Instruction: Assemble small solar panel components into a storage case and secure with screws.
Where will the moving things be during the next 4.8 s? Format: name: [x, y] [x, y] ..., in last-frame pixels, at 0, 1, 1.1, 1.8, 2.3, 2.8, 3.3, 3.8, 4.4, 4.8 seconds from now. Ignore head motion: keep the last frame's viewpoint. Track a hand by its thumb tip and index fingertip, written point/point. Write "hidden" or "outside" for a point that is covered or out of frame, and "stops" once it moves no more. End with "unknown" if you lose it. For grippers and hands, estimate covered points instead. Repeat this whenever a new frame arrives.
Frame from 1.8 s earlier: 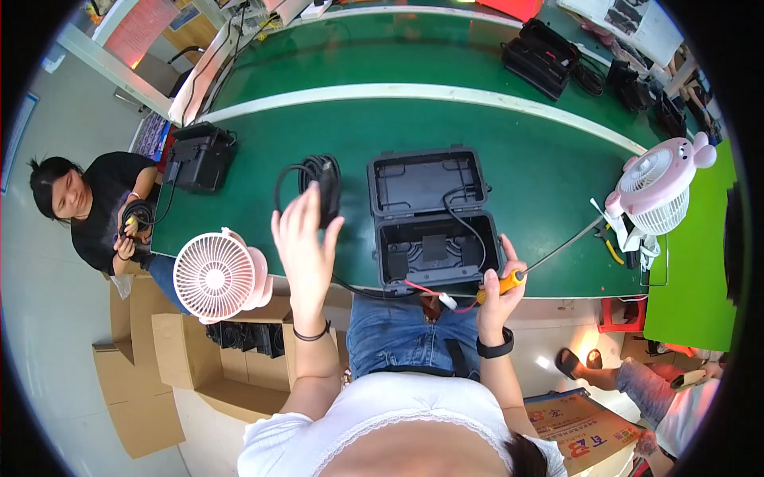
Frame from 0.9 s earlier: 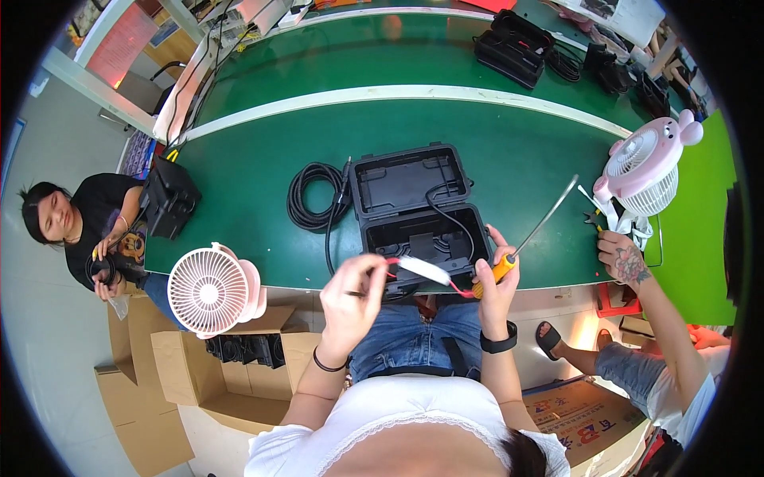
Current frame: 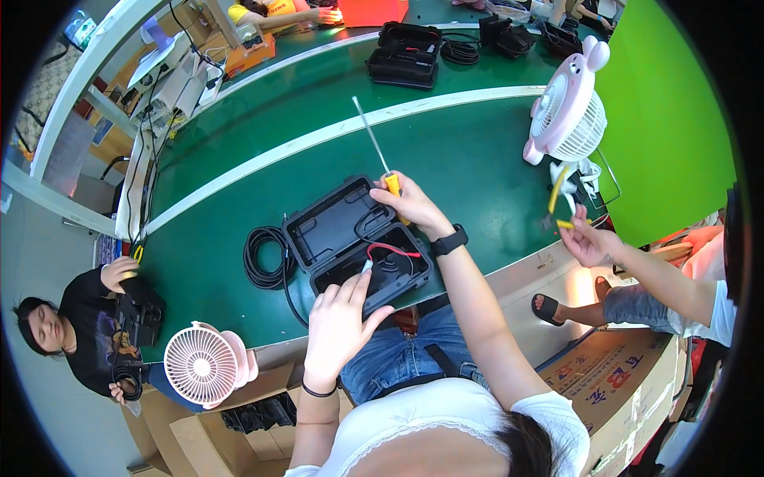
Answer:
yellow-handled screwdriver: [388, 173] [445, 197] [441, 201] [431, 214] [430, 217] [440, 223] [432, 221] [427, 222] [411, 207] [405, 213]
black case with solar panel lid: [356, 247] [349, 252] [345, 252] [339, 258] stops
left hand: [388, 308]/[366, 269] [357, 302]/[315, 297] [353, 297]/[307, 295] [318, 289]/[297, 286] [319, 286]/[293, 272] [321, 277]/[302, 274] [323, 281]/[305, 283] [322, 277]/[304, 278] [320, 277]/[302, 277] [309, 281]/[289, 274]
right hand: [370, 193]/[381, 188] [409, 233]/[430, 214] [405, 238]/[426, 219] [389, 244]/[415, 235] [389, 245]/[413, 236] [405, 253]/[423, 244] [408, 261]/[424, 245] [388, 257]/[414, 239] [372, 231]/[396, 227] [372, 250]/[390, 209]

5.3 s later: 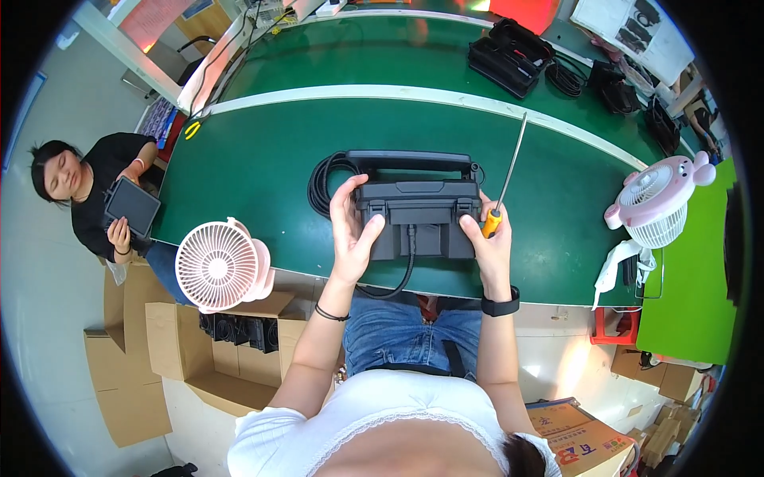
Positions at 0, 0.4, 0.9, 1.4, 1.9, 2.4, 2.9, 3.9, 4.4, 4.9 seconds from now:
yellow-handled screwdriver: [498, 206] [505, 217] [531, 226] [470, 241] [438, 252] [448, 252] [438, 263] [430, 267] [426, 270] [539, 239]
black case with solar panel lid: [418, 209] [418, 212] [416, 199] [390, 167] [391, 170] [392, 165] [390, 166] [391, 166] [390, 165] [391, 190]
left hand: [383, 220]/[354, 177] [387, 222]/[378, 187] [430, 216]/[431, 173] [411, 173]/[392, 134] [381, 158]/[382, 144] [380, 157]/[382, 144] [376, 159]/[379, 145] [376, 158]/[379, 146] [373, 159]/[377, 147] [364, 207]/[371, 194]
right hand: [460, 217]/[483, 218] [484, 218]/[488, 221] [514, 234]/[513, 217] [472, 262]/[478, 241] [447, 273]/[451, 253] [454, 274]/[459, 254] [446, 277]/[434, 271] [435, 286]/[430, 281] [438, 283]/[422, 287] [504, 252]/[510, 246]

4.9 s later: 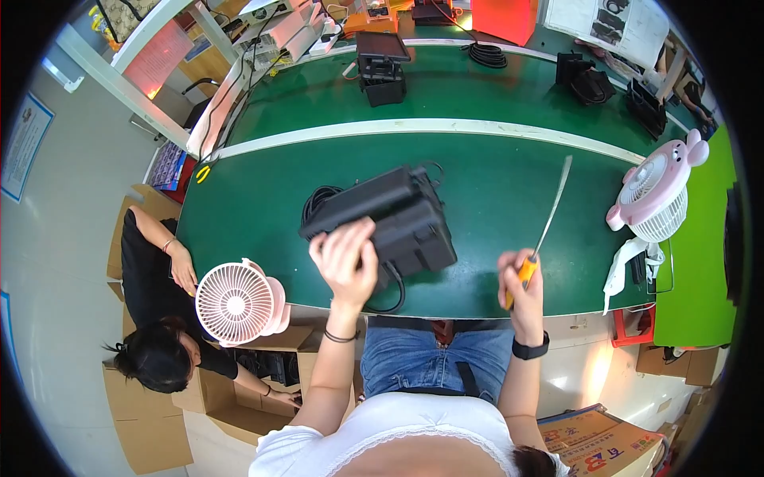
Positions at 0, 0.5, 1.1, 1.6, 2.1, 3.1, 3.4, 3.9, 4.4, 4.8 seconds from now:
yellow-handled screwdriver: [536, 252] [522, 207] [526, 182] [513, 187] [462, 190] [532, 202] [510, 239] [538, 236] [528, 227] [523, 229]
black case with solar panel lid: [388, 223] [420, 247] [318, 174] [261, 168] [216, 186] stops
coiled black cable: [322, 206] [322, 206] [266, 223] [212, 241] [169, 256] stops
black case with solar panel lid: [382, 68] [382, 68] [382, 68] [382, 68] [382, 68] [382, 68] [382, 68] [460, 226] [457, 225] [449, 220]
left hand: [366, 241]/[371, 229] [415, 301]/[363, 238] [340, 200]/[275, 191] [275, 177]/[238, 191] [399, 107]/[388, 85] [455, 241]/[446, 225] [379, 162]/[364, 138] [431, 259]/[412, 225] [406, 238]/[421, 219] [449, 231]/[442, 190]
right hand: [503, 269]/[509, 263] [490, 226]/[504, 210] [507, 186]/[510, 180] [493, 192]/[497, 186] [458, 205]/[464, 195] [509, 205]/[516, 197] [462, 256]/[493, 237] [498, 253]/[522, 233] [493, 246]/[514, 233] [492, 247]/[509, 235]

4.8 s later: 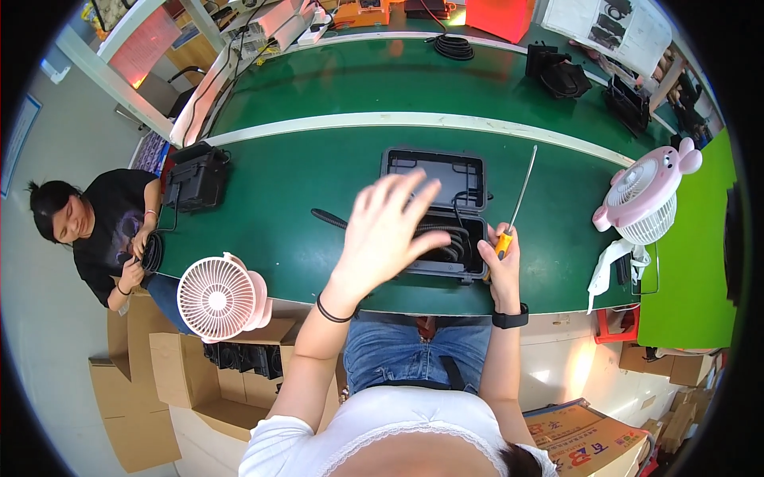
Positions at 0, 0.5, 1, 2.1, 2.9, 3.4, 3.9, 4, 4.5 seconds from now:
yellow-handled screwdriver: [511, 227] [512, 229] [512, 226] [515, 175] [514, 221] [505, 165] [533, 190] [529, 190] [528, 194]
black case with solar panel lid: [436, 215] [434, 217] [433, 219] [429, 191] [433, 210] stops
coiled black cable: [446, 244] [354, 193] [338, 232] stops
left hand: [437, 226]/[431, 185] [341, 229]/[323, 212] [381, 284]/[397, 273] [365, 204]/[359, 171] [398, 241]/[428, 216] [443, 282]/[426, 256] [427, 276]/[455, 261] [417, 283]/[439, 278] [419, 274]/[410, 241]
right hand: [478, 244]/[497, 232] [477, 246]/[497, 235] [479, 245]/[498, 234] [479, 194]/[499, 179] [480, 232]/[498, 224] [481, 175]/[494, 172] [491, 209]/[514, 199] stops

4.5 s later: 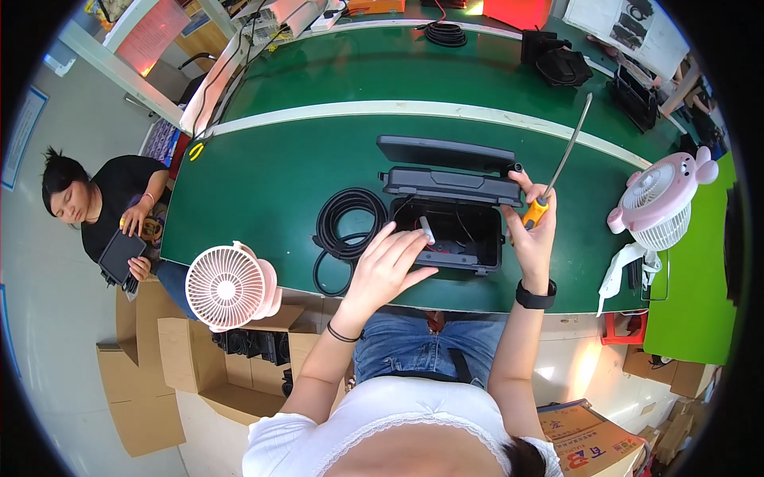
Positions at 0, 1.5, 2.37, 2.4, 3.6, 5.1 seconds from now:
yellow-handled screwdriver: [546, 192] [539, 209] [529, 200] [529, 201] [530, 224] [511, 185]
black case with solar panel lid: [449, 205] [447, 211] [442, 204] [442, 204] [444, 202] [442, 181]
left hand: [433, 268]/[425, 234] [427, 253]/[407, 234] [420, 232]/[409, 208] [420, 232]/[408, 209] [421, 232]/[406, 212] [457, 198]/[465, 160]
right hand: [505, 207]/[529, 198] [505, 219]/[521, 215] [496, 208]/[516, 211] [496, 207]/[516, 211] [486, 233]/[510, 231] [481, 190]/[498, 192]

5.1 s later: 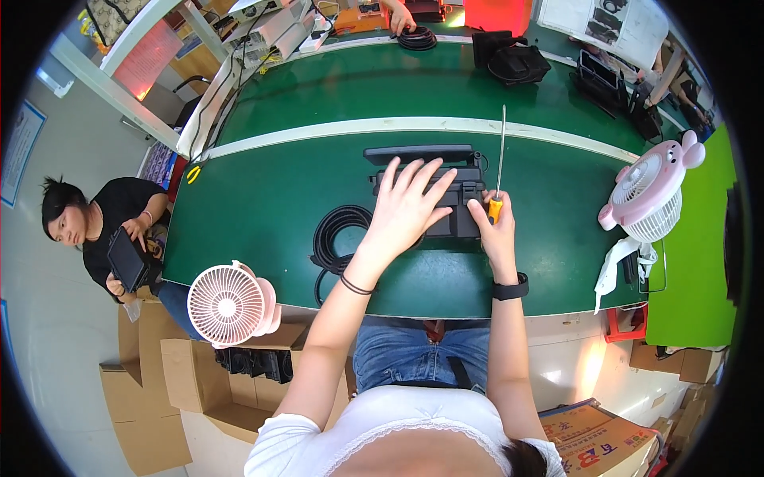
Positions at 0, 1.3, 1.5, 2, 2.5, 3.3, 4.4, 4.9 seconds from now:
yellow-handled screwdriver: [498, 192] [450, 251] [444, 261] [448, 273] [433, 269] [432, 267] [430, 276] [532, 242]
black case with solar panel lid: [430, 193] [412, 174] [411, 174] [410, 177] [409, 175] [404, 173] [408, 173] [422, 191]
left hand: [446, 209]/[451, 172] [387, 174]/[394, 151] [386, 175]/[396, 154] [385, 180]/[396, 162] [385, 181]/[395, 162] [381, 179]/[390, 161] [382, 180]/[394, 162] [402, 192]/[412, 173]
right hand: [469, 200]/[486, 200] [452, 271]/[459, 252] [438, 276]/[439, 264] [457, 270]/[432, 273] [429, 286]/[427, 276] [430, 281]/[423, 272] [432, 279]/[416, 277] [514, 245]/[511, 246]

